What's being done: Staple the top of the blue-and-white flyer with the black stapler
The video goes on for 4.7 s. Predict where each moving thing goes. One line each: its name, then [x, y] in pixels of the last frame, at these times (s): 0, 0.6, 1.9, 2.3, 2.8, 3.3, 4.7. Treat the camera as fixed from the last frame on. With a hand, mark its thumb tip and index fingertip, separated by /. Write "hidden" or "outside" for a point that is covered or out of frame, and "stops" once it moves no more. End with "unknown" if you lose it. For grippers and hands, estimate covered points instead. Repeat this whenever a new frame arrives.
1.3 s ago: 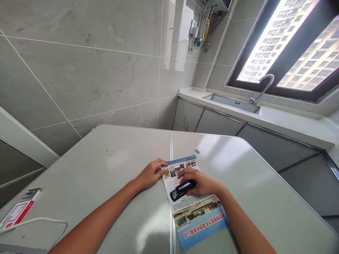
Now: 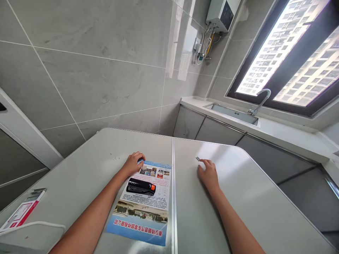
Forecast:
small silver staple strip: [198, 159] [180, 155] [151, 154] stops
right hand: [199, 165]/[197, 161] [182, 157]/[180, 155] [207, 168]/[207, 170] [198, 169]/[199, 172] [175, 169]/[171, 170] [170, 160]/[168, 165] [166, 193]/[167, 194]

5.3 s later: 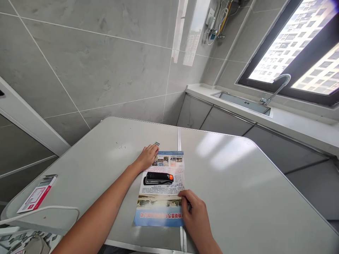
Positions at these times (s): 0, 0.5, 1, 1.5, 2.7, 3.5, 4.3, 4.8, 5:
blue-and-white flyer: [161, 186] [176, 195] [183, 192] stops
black stapler with orange button: [158, 179] [158, 179] [158, 179] [158, 179] [182, 168] [182, 165] stops
left hand: [158, 152]/[158, 154] [164, 160]/[167, 160] [168, 166]/[173, 160] [169, 165]/[173, 160] [163, 159]/[171, 157] [164, 159]/[170, 158] [169, 168]/[170, 163] stops
right hand: [184, 197]/[178, 199] [200, 206]/[193, 204] [207, 203]/[201, 199] [203, 180]/[199, 179] [182, 170]/[181, 164] [198, 161]/[194, 166] [197, 165]/[202, 176] [187, 166]/[186, 163] [183, 169]/[181, 161]

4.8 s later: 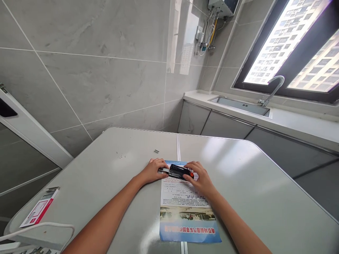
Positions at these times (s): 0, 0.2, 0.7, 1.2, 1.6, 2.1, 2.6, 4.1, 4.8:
black stapler with orange button: [180, 172] [179, 172] [179, 171] [178, 171] [182, 168] [185, 178] [184, 180] stops
small silver staple strip: hidden hidden hidden hidden hidden hidden hidden [191, 158] [207, 158]
left hand: [168, 175]/[169, 171] [168, 176]/[169, 170] [163, 157]/[170, 165] [165, 164]/[171, 164] [165, 163]/[170, 164] [163, 159]/[165, 157] [167, 171]/[169, 160] [162, 159]/[162, 162] [155, 159]/[160, 156]
right hand: [185, 174]/[184, 170] [182, 176]/[180, 169] [186, 177]/[176, 176] [185, 177]/[177, 178] [192, 173]/[183, 171] [187, 182]/[187, 174] [187, 183]/[185, 176] [194, 171]/[189, 162] [207, 163]/[205, 162]

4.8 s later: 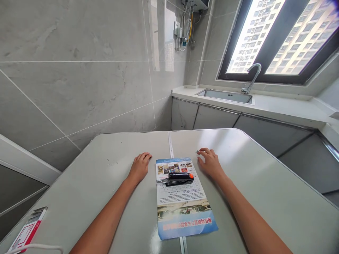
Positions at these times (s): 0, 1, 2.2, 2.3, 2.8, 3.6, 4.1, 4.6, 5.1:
black stapler with orange button: [180, 179] [181, 168] [179, 172] [178, 172] [178, 176] [202, 157] [202, 162] [199, 163] [198, 165]
left hand: [148, 161]/[153, 157] [155, 161]/[157, 159] [164, 175]/[168, 173] [163, 175]/[168, 173] [166, 176]/[168, 175] [167, 180]/[170, 167] [167, 179]/[169, 167] [168, 181]/[170, 170] [168, 183]/[171, 171]
right hand: [199, 157]/[197, 155] [181, 169]/[178, 163] [177, 176]/[173, 168] [178, 175]/[174, 167] [178, 181]/[172, 173] [201, 156]/[198, 152] [198, 165]/[194, 160] [195, 166]/[191, 163] [194, 171]/[191, 165]

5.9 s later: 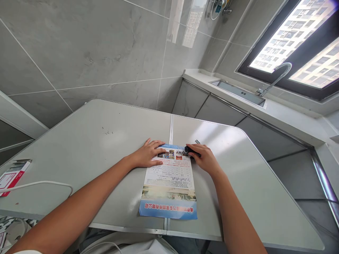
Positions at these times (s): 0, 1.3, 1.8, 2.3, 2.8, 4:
black stapler with orange button: [193, 151] [187, 153] [192, 152] [182, 150] [174, 170] [198, 173]
right hand: [191, 152]/[184, 146] [187, 154]/[180, 152] [198, 156]/[196, 153] [190, 155]/[193, 153] [184, 179]/[182, 170] [213, 148]/[218, 154]

